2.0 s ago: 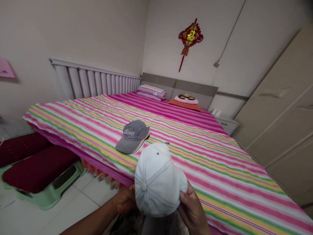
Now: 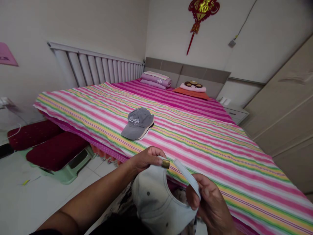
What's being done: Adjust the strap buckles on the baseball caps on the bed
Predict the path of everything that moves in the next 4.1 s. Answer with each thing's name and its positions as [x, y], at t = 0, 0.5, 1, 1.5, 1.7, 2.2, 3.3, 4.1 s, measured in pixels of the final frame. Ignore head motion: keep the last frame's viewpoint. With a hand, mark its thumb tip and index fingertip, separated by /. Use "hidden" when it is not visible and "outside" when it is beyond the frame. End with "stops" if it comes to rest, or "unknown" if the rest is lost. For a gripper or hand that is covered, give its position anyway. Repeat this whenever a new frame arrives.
left hand: [163, 163]/[166, 161] [161, 161]/[164, 163] [162, 164]/[164, 166] [163, 165]/[165, 166] [163, 165]/[166, 166] [166, 167]/[168, 168] [171, 167]/[169, 168] [170, 165]/[170, 163]
right hand: [204, 187]/[191, 181] [196, 176]/[193, 179] [182, 168]/[184, 175] [179, 171]/[181, 178] [178, 172]/[177, 178] [178, 174]/[176, 179] [179, 170]/[179, 177] [178, 168]/[178, 175]

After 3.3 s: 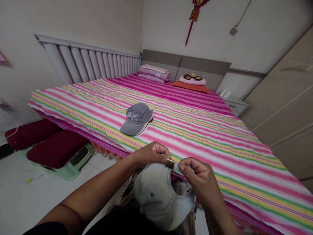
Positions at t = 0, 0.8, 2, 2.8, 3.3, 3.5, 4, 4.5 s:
left hand: [171, 160]/[169, 162] [170, 159]/[170, 157] [172, 168]/[173, 160] [172, 164]/[174, 158] [173, 165]/[178, 158] [174, 165]/[179, 159] [173, 165]/[175, 159] [173, 163]/[176, 158]

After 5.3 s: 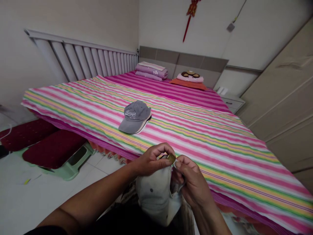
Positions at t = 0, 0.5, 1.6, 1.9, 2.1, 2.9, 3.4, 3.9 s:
white baseball cap: [157, 194] [157, 194] [156, 190] [159, 190] [160, 188] [174, 190] [176, 192] [184, 198]
left hand: [171, 162]/[175, 157] [171, 164]/[174, 158] [171, 160]/[174, 155] [173, 159]/[177, 154] [174, 159]/[178, 155] [178, 149]/[182, 156] [188, 155]/[184, 162] [183, 152]/[181, 163]
right hand: [175, 160]/[180, 169] [175, 159]/[177, 166] [175, 157]/[176, 165] [176, 156]/[177, 164] [178, 158]/[177, 165] [184, 163]/[183, 154] [185, 164]/[184, 160] [186, 168]/[186, 167]

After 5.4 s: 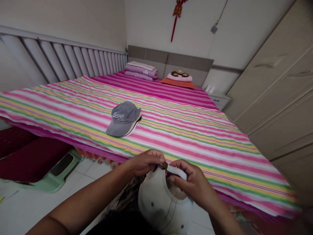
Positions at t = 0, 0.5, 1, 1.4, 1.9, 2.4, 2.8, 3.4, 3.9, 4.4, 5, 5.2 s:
white baseball cap: [164, 202] [162, 204] [163, 206] [163, 204] [165, 204] [165, 208] [164, 207] [162, 209] [162, 210] [162, 205] [164, 203] [165, 203]
left hand: [165, 160]/[164, 163] [166, 164]/[161, 167] [165, 168]/[158, 169] [163, 162]/[159, 162] [165, 167]/[167, 166] [170, 180]/[168, 170] [168, 180]/[169, 171] [166, 169]/[162, 172] [165, 173]/[160, 174] [162, 164]/[159, 164] [168, 168]/[168, 174] [169, 165]/[169, 173]
right hand: [171, 176]/[170, 169] [167, 173]/[163, 165] [169, 177]/[166, 174] [178, 169]/[178, 185] [186, 178]/[186, 187] [174, 174]/[176, 181] [171, 173]/[174, 180] [169, 177]/[166, 173] [170, 178]/[166, 175] [180, 169]/[179, 185] [186, 170]/[185, 180] [186, 170]/[186, 182]

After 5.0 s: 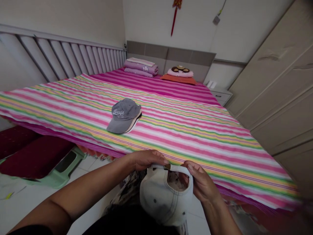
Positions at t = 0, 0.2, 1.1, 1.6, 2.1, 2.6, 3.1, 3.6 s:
white baseball cap: [164, 196] [165, 197] [164, 202] [164, 204] [163, 205] [162, 205] [164, 202] [164, 201]
left hand: [168, 163]/[169, 169] [169, 160]/[169, 168] [168, 166]/[163, 167] [167, 169]/[161, 169] [165, 170]/[160, 169] [170, 165]/[169, 170] [170, 169]/[166, 170] [168, 168]/[166, 170]
right hand: [186, 164]/[185, 174] [187, 164]/[186, 176] [167, 175]/[164, 164] [168, 174]/[163, 170] [168, 175]/[164, 174] [169, 174]/[167, 170] [187, 157]/[175, 167] [188, 156]/[176, 165]

